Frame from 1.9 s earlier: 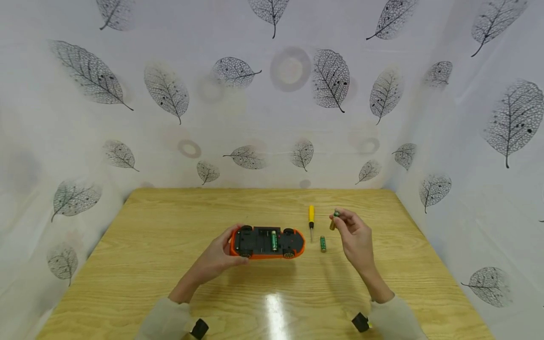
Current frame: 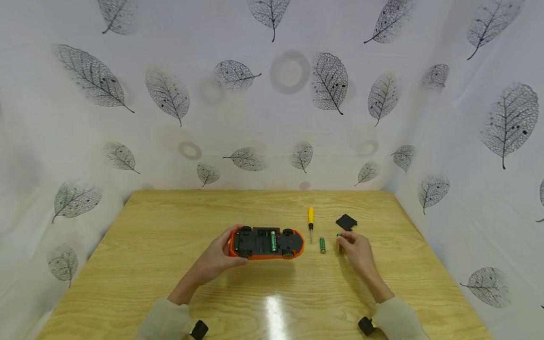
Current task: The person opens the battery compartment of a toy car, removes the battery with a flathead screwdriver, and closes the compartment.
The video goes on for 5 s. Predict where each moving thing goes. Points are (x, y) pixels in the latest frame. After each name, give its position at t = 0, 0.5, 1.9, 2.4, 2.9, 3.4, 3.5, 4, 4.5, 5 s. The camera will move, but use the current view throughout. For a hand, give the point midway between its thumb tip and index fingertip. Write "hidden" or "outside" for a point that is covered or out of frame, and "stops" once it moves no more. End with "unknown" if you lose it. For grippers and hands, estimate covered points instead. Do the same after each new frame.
right hand: (339, 237) (336, 239) (333, 240) (334, 238) (340, 234) (328, 223) (324, 222) (300, 222) (284, 230) (277, 237)

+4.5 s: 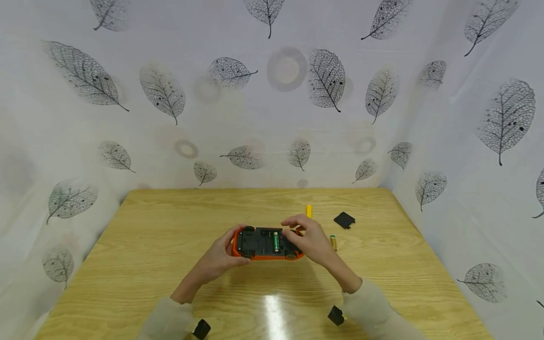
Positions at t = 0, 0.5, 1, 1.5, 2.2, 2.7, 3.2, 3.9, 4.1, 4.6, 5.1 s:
green battery: (276, 242) (276, 242) (275, 243) (277, 243) (278, 245) (287, 232) (316, 220) (345, 223) (349, 225) (353, 230) (353, 235)
right hand: (281, 229) (275, 236) (274, 238) (277, 237) (277, 240) (291, 228) (316, 217) (346, 216) (349, 217) (353, 222) (353, 227)

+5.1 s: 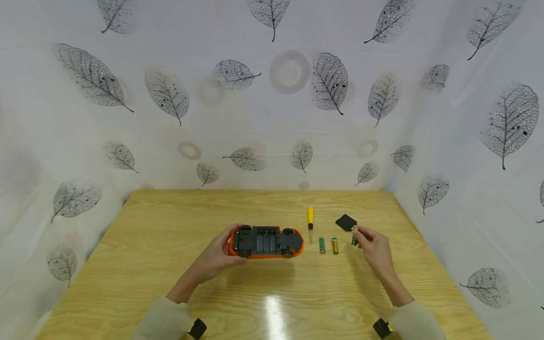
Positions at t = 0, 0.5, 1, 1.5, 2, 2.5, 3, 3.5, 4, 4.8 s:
green battery: (354, 237) (351, 243) (349, 246) stops
right hand: (355, 230) (351, 237) (348, 240) (345, 242) (345, 243) (345, 243) (345, 242) (345, 241) (347, 238) (356, 223)

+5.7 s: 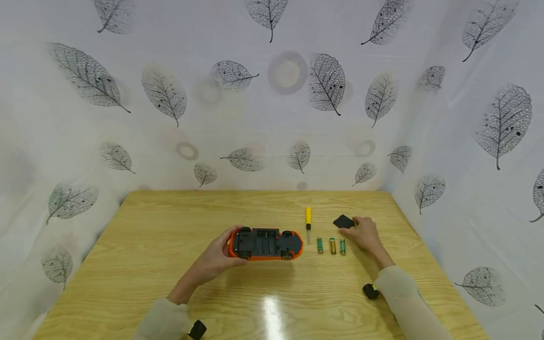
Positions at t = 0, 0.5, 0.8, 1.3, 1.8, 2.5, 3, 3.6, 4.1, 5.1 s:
black battery cover: (343, 222) (343, 223) (344, 221) (342, 217) (332, 216) (305, 226) (292, 231) (281, 240) (276, 242) (272, 242)
right hand: (347, 224) (345, 225) (346, 223) (345, 220) (334, 219) (307, 228) (292, 233) (281, 242) (277, 244) (274, 244)

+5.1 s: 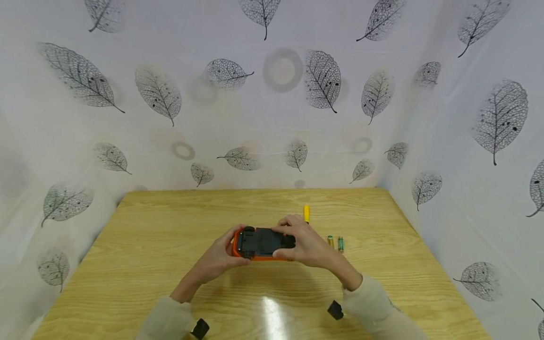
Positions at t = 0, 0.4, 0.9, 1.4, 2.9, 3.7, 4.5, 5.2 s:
left hand: (250, 244) (248, 242) (246, 241) (247, 241) (247, 240) (245, 241) (242, 234) (233, 224)
right hand: (271, 243) (272, 245) (272, 242) (274, 239) (288, 231) (293, 238) (290, 245) (289, 241)

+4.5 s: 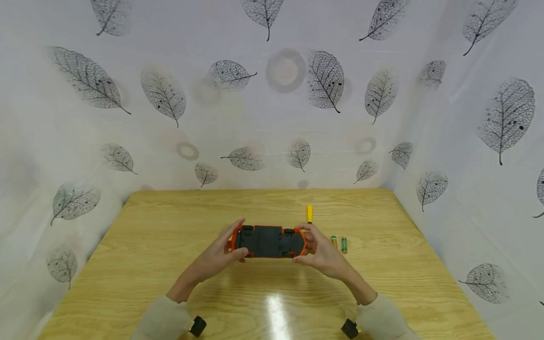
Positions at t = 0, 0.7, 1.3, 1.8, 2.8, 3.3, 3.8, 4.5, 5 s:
left hand: (245, 233) (236, 224) (240, 224) (242, 225) (243, 229) stops
right hand: (293, 244) (292, 240) (292, 239) (291, 230) (292, 237) (289, 235) stops

